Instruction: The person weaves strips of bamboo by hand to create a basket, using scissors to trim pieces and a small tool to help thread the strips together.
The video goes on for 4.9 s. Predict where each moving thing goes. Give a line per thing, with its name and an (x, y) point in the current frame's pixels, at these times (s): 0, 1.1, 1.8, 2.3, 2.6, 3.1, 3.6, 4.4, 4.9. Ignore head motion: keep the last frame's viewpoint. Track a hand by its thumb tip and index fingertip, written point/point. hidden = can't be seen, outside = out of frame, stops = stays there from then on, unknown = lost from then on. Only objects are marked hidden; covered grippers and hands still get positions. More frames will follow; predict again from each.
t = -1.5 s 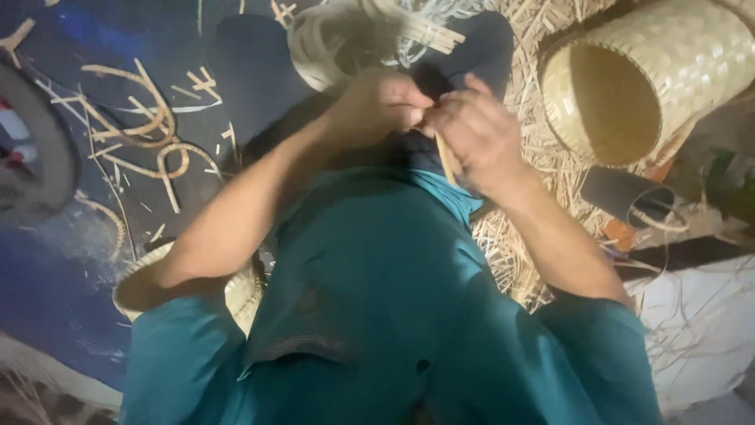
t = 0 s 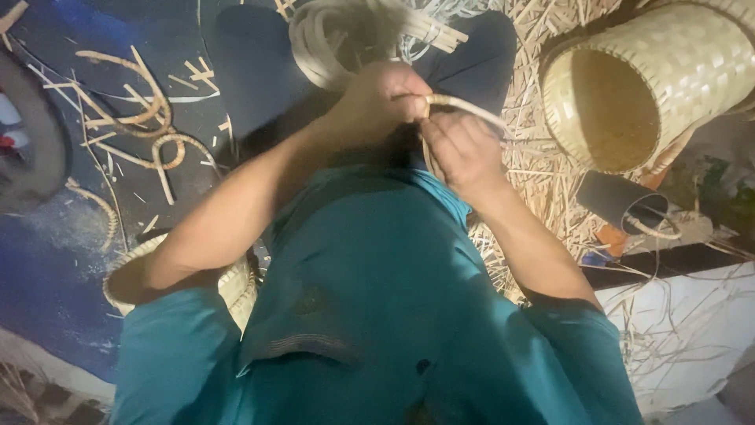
U-shaped rattan handle: (441, 100) (446, 127) (439, 104) (452, 131) (450, 132) (444, 103) (442, 119) (445, 93) (442, 91)
thin bamboo wrapping strip: (426, 148) (499, 54) (435, 159) (510, 58) (511, 44) (461, 158) (486, 136) (482, 38) (439, 166)
left hand: (421, 108)/(425, 106) (425, 125)/(433, 111) (424, 108)/(431, 105) (429, 126)/(427, 110) (429, 125)/(434, 117) (417, 113)/(422, 109) (424, 122)/(423, 113) (420, 97)/(429, 86) (428, 104)/(438, 93)
right hand: (426, 134)/(422, 119) (431, 95)/(433, 105) (449, 138)/(442, 127) (439, 96)/(441, 108) (437, 94)/(435, 107) (558, 105)/(567, 104) (443, 94)/(448, 95) (482, 66)/(472, 84) (441, 122)/(440, 113)

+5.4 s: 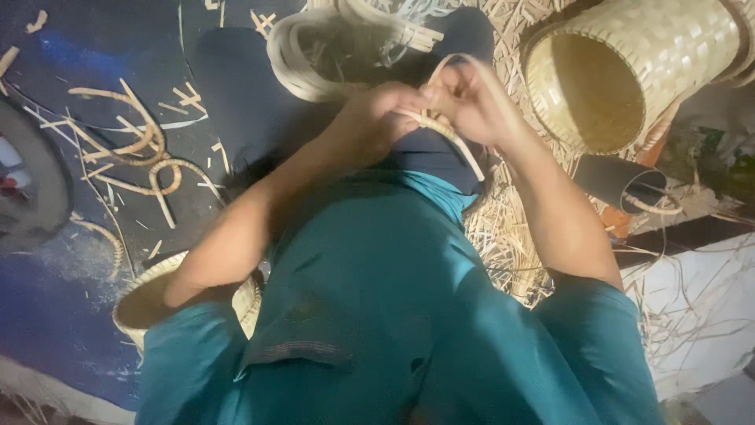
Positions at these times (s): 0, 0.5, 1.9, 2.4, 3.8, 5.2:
U-shaped rattan handle: (434, 124) (422, 90) (435, 89) (483, 69) (415, 91) (432, 117)
thin bamboo wrapping strip: (466, 57) (414, 149) (463, 84) (453, 75) (398, 126) (451, 55)
left hand: (416, 125)/(420, 105) (403, 98)/(409, 91) (419, 91)/(422, 83) (430, 83)/(434, 73) (401, 96)/(405, 88) (418, 127)/(415, 119)
right hand: (422, 91)/(426, 102) (448, 108)/(447, 97) (481, 66)/(474, 78) (458, 114)/(461, 101) (428, 114)/(431, 107) (425, 92)/(434, 109)

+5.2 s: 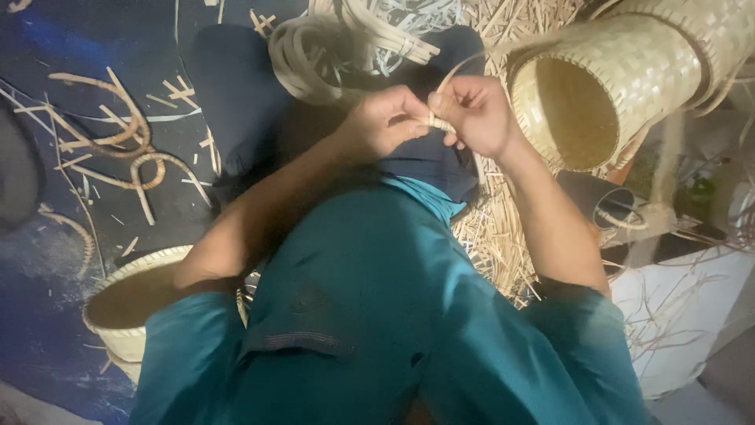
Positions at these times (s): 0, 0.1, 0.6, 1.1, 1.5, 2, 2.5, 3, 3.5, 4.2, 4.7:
U-shaped rattan handle: (436, 122) (436, 121) (427, 113) (432, 94) (438, 103) (442, 127) (440, 117) (434, 135) (433, 133) (456, 119) (455, 112)
thin bamboo wrapping strip: (460, 65) (455, 62) (421, 68) (427, 134) (440, 171) (558, 154) (453, 70) (429, 146) (449, 160) (465, 132) (463, 125)
left hand: (422, 130)/(420, 122) (421, 128)/(421, 118) (417, 117)/(420, 109) (414, 109)/(418, 102) (418, 114)/(419, 106) (430, 133)/(423, 124) (425, 123)/(430, 116) (426, 146)/(440, 140) (430, 157)/(436, 144) (449, 130)/(451, 111) (449, 122)/(452, 110)
right hand: (432, 97)/(438, 114) (433, 95)/(438, 113) (454, 75)/(453, 84) (436, 152)/(432, 169) (436, 143)/(423, 123) (432, 102)/(444, 109) (467, 90)/(469, 93) (436, 155)/(440, 163) (449, 168)/(452, 163) (472, 129)/(452, 123) (467, 133)/(450, 122)

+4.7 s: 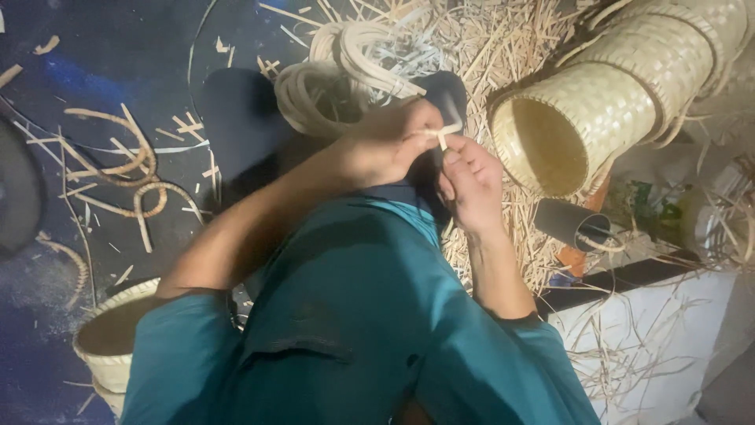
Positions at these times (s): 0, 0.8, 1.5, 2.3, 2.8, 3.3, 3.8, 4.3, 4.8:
U-shaped rattan handle: (436, 133) (425, 133) (385, 133) (372, 132) (371, 129) (370, 131) (372, 139) (357, 134) (351, 133)
thin bamboo wrapping strip: (444, 145) (432, 121) (396, 146) (381, 157) (383, 119) (372, 160) (382, 113) (358, 164) (367, 157)
left hand: (431, 142)/(433, 131) (421, 130)/(416, 148) (377, 133)/(385, 131) (359, 131)/(366, 132) (365, 132)/(366, 118) (355, 131)/(365, 129) (365, 138)/(367, 137) (345, 130)/(357, 126) (336, 134)/(351, 129)
right hand: (447, 153)/(432, 144) (442, 116)/(456, 109) (404, 157)/(400, 157) (388, 179)/(378, 183) (398, 118)/(420, 115) (379, 188)/(367, 187) (395, 95)/(405, 96) (366, 185)/(354, 182) (381, 186)/(374, 187)

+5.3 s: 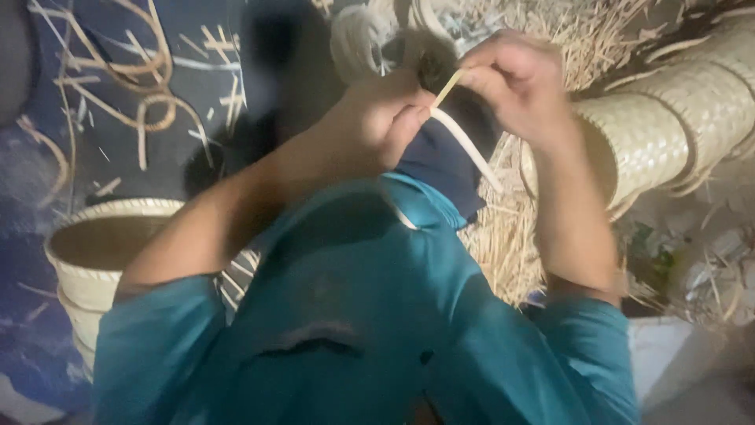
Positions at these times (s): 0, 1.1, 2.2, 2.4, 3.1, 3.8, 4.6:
U-shaped rattan handle: (432, 111) (430, 108) (433, 127) (432, 123) (454, 119) (528, 122) (533, 174)
thin bamboo wrapping strip: (447, 89) (424, 125) (425, 124) (438, 110) (438, 147) (503, 147) (548, 167)
left hand: (419, 115)/(426, 114) (419, 103)/(421, 108) (427, 124)/(430, 125) (423, 122)/(427, 114) (439, 113)/(447, 108) (496, 131)/(522, 118) (527, 178)/(528, 173)
right hand: (461, 78)/(467, 78) (426, 163)/(428, 153) (424, 127)/(423, 128) (453, 100)/(456, 107) (428, 176)/(432, 178) (505, 165)/(515, 156) (567, 167)/(567, 158)

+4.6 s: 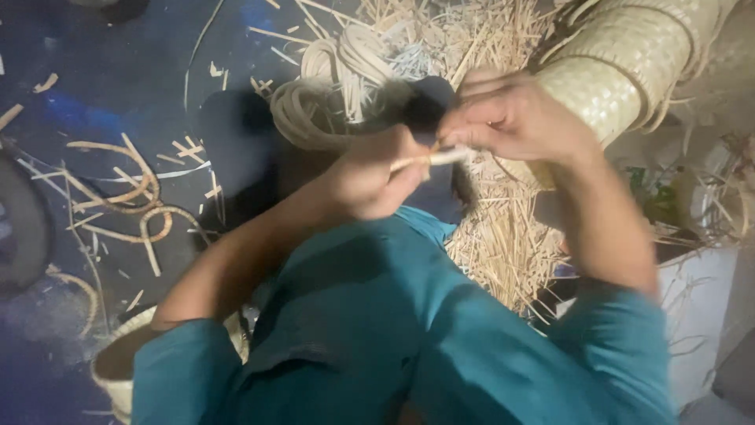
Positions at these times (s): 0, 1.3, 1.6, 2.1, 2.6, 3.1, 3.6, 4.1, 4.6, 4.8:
U-shaped rattan handle: (425, 159) (392, 168) (388, 171) (387, 172) (386, 176) (390, 179) stops
thin bamboo wrapping strip: (435, 148) (407, 146) (405, 145) (391, 167) (391, 170) (393, 176) (394, 177) (392, 179) (385, 184) (385, 185)
left hand: (422, 165)/(421, 160) (384, 168)/(387, 165) (384, 173)/(382, 172) (379, 171)/(379, 168) (378, 174)/(379, 173) (379, 178)/(382, 177) stops
right hand: (452, 139)/(448, 133) (411, 151)/(408, 154) (406, 154)/(409, 151) (396, 167)/(398, 160) (407, 166)/(398, 168) (411, 174)/(402, 173) (404, 174)/(407, 171) (405, 173)/(401, 165) (393, 198)/(393, 181) (390, 188)/(389, 175)

